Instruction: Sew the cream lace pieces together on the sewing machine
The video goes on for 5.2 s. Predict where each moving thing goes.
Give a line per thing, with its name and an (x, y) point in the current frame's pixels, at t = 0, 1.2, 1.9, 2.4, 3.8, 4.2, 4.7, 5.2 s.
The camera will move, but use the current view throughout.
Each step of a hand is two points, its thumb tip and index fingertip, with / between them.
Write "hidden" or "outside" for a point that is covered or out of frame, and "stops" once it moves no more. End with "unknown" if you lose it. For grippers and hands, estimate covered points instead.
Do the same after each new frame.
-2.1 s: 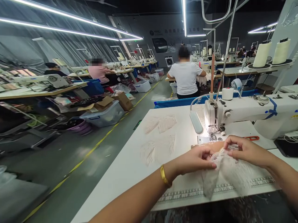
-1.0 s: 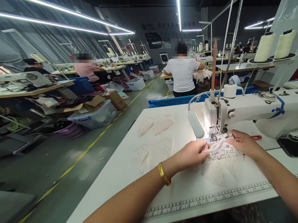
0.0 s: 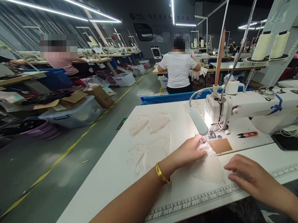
cream lace piece: (208, 164) (207, 166) (206, 164) (206, 166) (209, 168) (211, 170) (208, 167) (209, 167)
left hand: (207, 153)/(206, 146) (208, 151)/(212, 152) (200, 147)/(202, 145) (198, 150)/(203, 148) (211, 154)/(210, 153) (211, 156)/(209, 154) (202, 142)/(200, 147) (201, 145)/(204, 148)
right hand: (229, 173)/(223, 170) (216, 176)/(218, 182) (214, 153)/(208, 151) (213, 153)/(207, 151) (217, 178)/(221, 185) (220, 165)/(217, 168) (220, 160)/(213, 161) (220, 159)/(213, 160)

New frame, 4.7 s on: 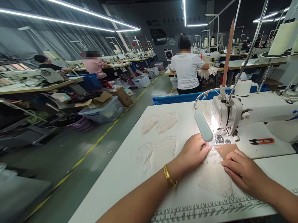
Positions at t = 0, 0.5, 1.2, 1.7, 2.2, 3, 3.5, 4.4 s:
cream lace piece: (214, 173) (215, 174) (217, 168) (215, 162) (214, 162) (216, 160) (216, 157) (218, 155)
left hand: (209, 146)/(206, 151) (208, 148)/(211, 152) (213, 153)/(214, 154) (213, 149)/(215, 143) (213, 149)/(215, 144) unknown
right hand: (228, 168)/(220, 167) (228, 167)/(220, 167) (225, 161)/(220, 164) (223, 159)/(219, 157) (223, 159)/(221, 161) (224, 159)/(218, 156) (225, 162)/(220, 163) (226, 161)/(220, 164)

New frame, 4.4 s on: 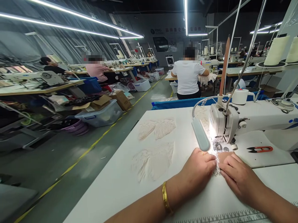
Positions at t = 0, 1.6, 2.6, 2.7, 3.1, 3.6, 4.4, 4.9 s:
cream lace piece: (217, 164) (217, 162) (216, 156) (216, 156) (217, 157) (217, 156) (215, 150) (214, 147)
right hand: (225, 170)/(219, 173) (227, 170)/(223, 176) (229, 164)/(223, 170) (229, 164)/(223, 168) (227, 163)/(222, 168) (227, 164)/(218, 164) (225, 161)/(216, 158) (226, 158)/(221, 147)

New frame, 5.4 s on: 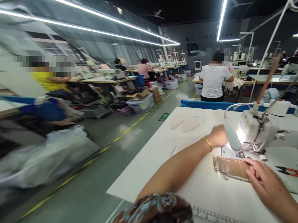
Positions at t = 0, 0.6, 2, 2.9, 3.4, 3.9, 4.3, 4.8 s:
cream lace piece: (230, 144) (222, 136) stops
cream lace piece: (183, 146) (191, 149) (188, 161) (192, 157) (194, 158) (199, 161) (199, 162) (198, 164)
orange thread snips: (289, 172) (289, 172) (289, 172) (289, 172) (289, 172) (281, 173) (275, 173) (210, 156)
right hand: (248, 171)/(243, 162) (245, 175)/(241, 166) (195, 153)/(194, 155) (197, 150)/(197, 145) (200, 146)/(200, 147) (281, 173)/(273, 166) (276, 176)/(271, 174) (209, 159)/(208, 157)

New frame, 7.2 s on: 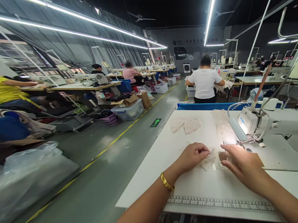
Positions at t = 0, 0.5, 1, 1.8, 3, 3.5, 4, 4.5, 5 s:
cream lace piece: (210, 159) (217, 166) (215, 179) (276, 216) (241, 168) (240, 168) (239, 169) stops
orange thread snips: (232, 161) (256, 171) (251, 155) (269, 156) stops
left hand: (210, 153)/(210, 156) (216, 159)/(217, 162) (228, 156)/(223, 161) (280, 199)/(282, 213) (235, 156)/(235, 152) (236, 153)/(240, 158) (237, 156)/(239, 151) (231, 151)/(235, 150) (231, 153)/(234, 159)
right hand: (225, 158)/(222, 150) (220, 156)/(222, 164) (250, 166)/(250, 169) (283, 200)/(251, 173) (258, 186)/(251, 184) (249, 182)/(249, 188) (249, 185)/(249, 189) (244, 161)/(238, 159) (248, 159)/(241, 160)

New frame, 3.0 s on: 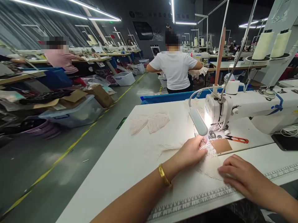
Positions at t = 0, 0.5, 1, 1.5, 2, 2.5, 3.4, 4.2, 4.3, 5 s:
cream lace piece: (210, 162) (210, 161) (209, 163) (208, 163) (209, 164) (210, 162) (210, 157) (210, 156) (210, 155) (211, 151)
left hand: (205, 151)/(206, 146) (206, 146)/(211, 150) (208, 149)/(209, 144) (201, 146)/(206, 143) (202, 148)/(205, 152) (205, 147)/(204, 155) (208, 145)/(209, 145) (208, 144)/(210, 143) (207, 144)/(208, 144) (205, 151)/(207, 157)
right hand: (226, 176)/(220, 175) (218, 175)/(219, 180) (218, 178)/(218, 181) (214, 152)/(209, 152) (218, 150)/(212, 152) (223, 155)/(210, 154) (223, 151)/(214, 154) (223, 151)/(214, 152) (223, 150)/(217, 155) (221, 155)/(214, 159)

